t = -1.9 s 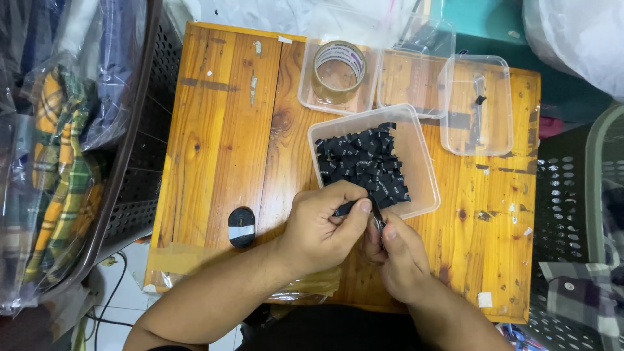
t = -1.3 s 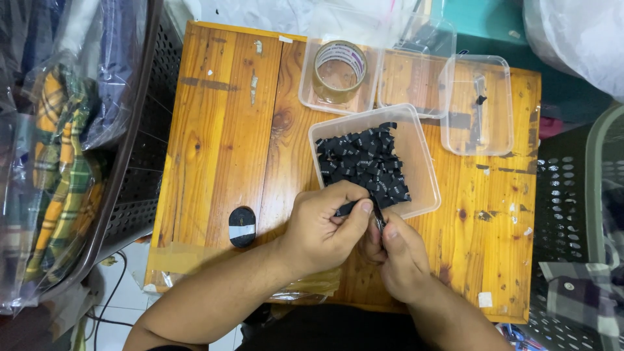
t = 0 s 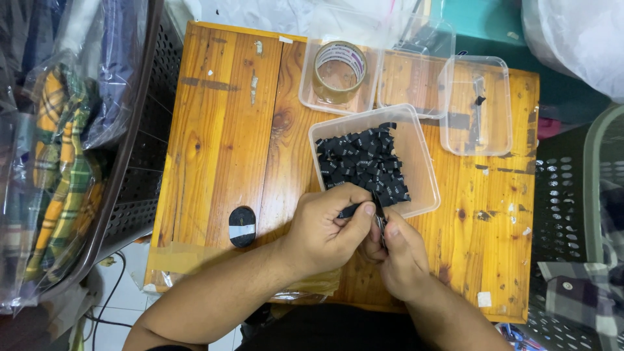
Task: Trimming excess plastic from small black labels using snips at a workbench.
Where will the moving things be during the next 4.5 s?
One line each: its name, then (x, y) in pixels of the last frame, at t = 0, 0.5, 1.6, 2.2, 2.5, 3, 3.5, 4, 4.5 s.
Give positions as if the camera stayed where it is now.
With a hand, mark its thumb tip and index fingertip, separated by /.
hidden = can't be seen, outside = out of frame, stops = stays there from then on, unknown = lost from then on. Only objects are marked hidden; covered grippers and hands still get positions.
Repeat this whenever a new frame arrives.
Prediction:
black thread snips: (380, 219) (380, 220) (381, 220) (379, 220) (379, 220) (379, 220) (416, 204) (415, 207) (436, 191)
black label ribbon strip: (351, 210) (351, 210) (352, 212) (348, 209) (348, 209) (348, 210) (363, 203) (377, 209) (378, 204)
left hand: (371, 204)/(373, 218) (372, 204)/(373, 220) (373, 208)/(372, 224) (370, 202)/(373, 219) (370, 203)/(373, 218) (370, 205)/(373, 219) (361, 202)/(373, 196) (368, 210)/(388, 200) (377, 205)/(383, 208)
right hand: (391, 226)/(372, 246) (391, 226)/(373, 246) (392, 227)/(374, 246) (391, 226)/(372, 246) (390, 227)/(372, 247) (389, 229)/(373, 247) (402, 224)/(389, 219) (385, 217)/(380, 211) (408, 204)/(402, 199)

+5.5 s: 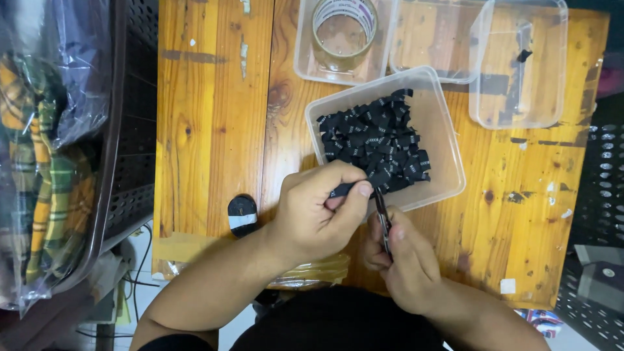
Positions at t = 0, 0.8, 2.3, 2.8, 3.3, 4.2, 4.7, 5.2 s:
black thread snips: (383, 219) (387, 221) (392, 218) (422, 206) (441, 204) (438, 207) (391, 213) (389, 212)
black label ribbon strip: (345, 189) (353, 200) (352, 200) (362, 216) (381, 214) (364, 186) (356, 183) (355, 195)
left hand: (364, 184)/(366, 191) (374, 196)/(376, 205) (371, 195)/(372, 210) (379, 211)/(397, 206) (389, 213)/(402, 187) (362, 182)/(374, 191) (366, 182)/(368, 186) (374, 190)/(376, 195)
right hand: (396, 227)/(374, 245) (400, 225)/(377, 246) (405, 225)/(381, 244) (400, 228)/(386, 206) (405, 220)/(401, 220) (455, 217)/(408, 207) (403, 226)/(378, 240) (400, 227)/(379, 244)

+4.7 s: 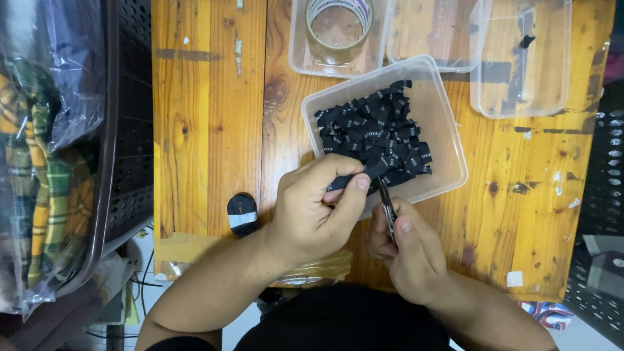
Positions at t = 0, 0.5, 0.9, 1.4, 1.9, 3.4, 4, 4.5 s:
black thread snips: (388, 208) (386, 207) (384, 207) (383, 208) (384, 208) (470, 193) (391, 215) (391, 216)
black label ribbon strip: (351, 178) (350, 190) (350, 191) (347, 195) (349, 196) (387, 208) (355, 186) (354, 200)
left hand: (361, 176)/(364, 181) (369, 185)/(371, 190) (370, 187)/(370, 191) (371, 190)/(371, 199) (371, 190)/(374, 199) (392, 211)/(395, 216) (364, 187)/(370, 186) (374, 196)/(377, 204)
right hand: (400, 221)/(376, 236) (398, 222)/(377, 240) (396, 222)/(376, 240) (394, 223)/(376, 242) (397, 224)/(376, 242) (427, 204)/(420, 202) (406, 221)/(379, 245) (402, 224)/(382, 248)

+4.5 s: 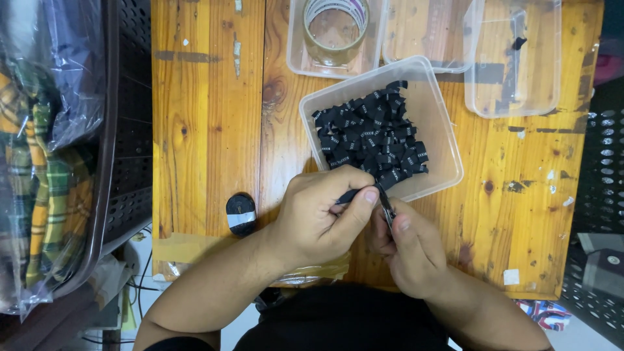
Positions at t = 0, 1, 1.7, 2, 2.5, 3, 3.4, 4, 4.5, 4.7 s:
black thread snips: (388, 212) (384, 209) (384, 210) (400, 212) (407, 203) (459, 194) (466, 191) (389, 208) stops
black label ribbon strip: (352, 195) (349, 196) (349, 198) (351, 194) (354, 205) (392, 209) (387, 207) (354, 183) (353, 197) (352, 197)
left hand: (371, 191)/(374, 199) (371, 189)/(371, 203) (372, 192)/(376, 204) (370, 190)/(373, 202) (373, 189)/(394, 191) (393, 204)/(403, 204) (391, 214)/(396, 220) (365, 184)/(370, 191) (374, 195)/(375, 209) (374, 195)/(375, 209)
right hand: (399, 218)/(379, 243) (397, 219)/(379, 243) (396, 219)/(380, 244) (417, 217)/(385, 237) (377, 220)/(376, 199) (423, 206)/(414, 201) (425, 205)/(418, 200) (404, 219)/(377, 236) (405, 220)/(381, 243) (404, 222)/(380, 242)

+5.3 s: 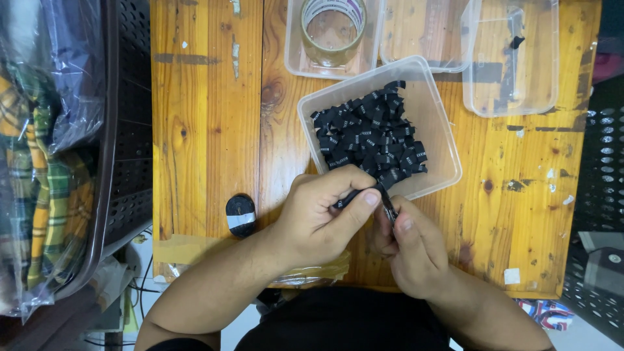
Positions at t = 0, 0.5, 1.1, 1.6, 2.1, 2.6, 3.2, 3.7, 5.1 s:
black thread snips: (389, 208) (387, 209) (387, 210) (386, 208) (384, 208) (379, 202) (389, 208) (439, 200) (388, 212)
black label ribbon strip: (349, 198) (348, 199) (346, 202) (346, 202) (345, 199) (341, 187) (342, 190) (367, 213) (344, 200)
left hand: (375, 193)/(375, 207) (371, 192)/(372, 208) (373, 195)/(376, 212) (373, 195)/(376, 209) (372, 192)/(372, 208) (365, 178)/(365, 200) (369, 183)/(372, 195) (396, 222)/(392, 225) (373, 193)/(377, 208)
right hand: (402, 220)/(382, 241) (399, 221)/(380, 242) (399, 222)/(382, 243) (398, 222)/(381, 241) (397, 221)/(381, 241) (395, 209)/(377, 234) (406, 210)/(382, 235) (404, 219)/(397, 213) (402, 218)/(379, 238)

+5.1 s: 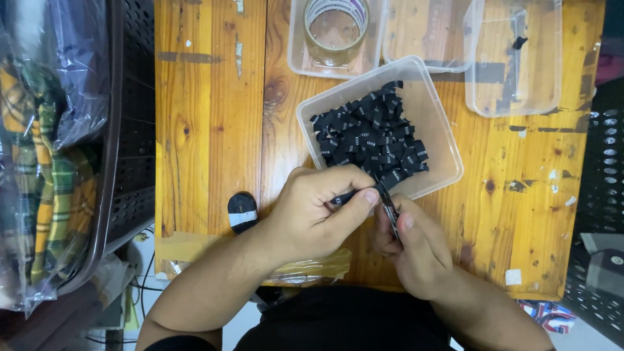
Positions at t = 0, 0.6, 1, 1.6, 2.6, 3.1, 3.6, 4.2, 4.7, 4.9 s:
black thread snips: (390, 210) (387, 207) (386, 207) (385, 208) (384, 210) (383, 210) (383, 211) (387, 212) (489, 243) (570, 316)
black label ribbon strip: (346, 197) (346, 198) (344, 198) (343, 197) (342, 198) (341, 199) (341, 199) (343, 196) (345, 177) (330, 171)
left hand: (375, 191)/(378, 206) (376, 191)/(377, 209) (374, 192)/(375, 210) (371, 190)/(375, 205) (370, 191)/(371, 209) (369, 191)/(368, 211) (368, 191)/(365, 212) (371, 190)/(373, 208) (333, 174)/(382, 160) (328, 166)/(361, 145)
right hand: (403, 216)/(380, 236) (400, 217)/(381, 238) (398, 217)/(381, 239) (398, 219)/(381, 241) (396, 217)/(380, 239) (397, 218)/(381, 240) (398, 218)/(381, 241) (402, 221)/(384, 240) (415, 345)/(458, 278) (523, 350)/(504, 329)

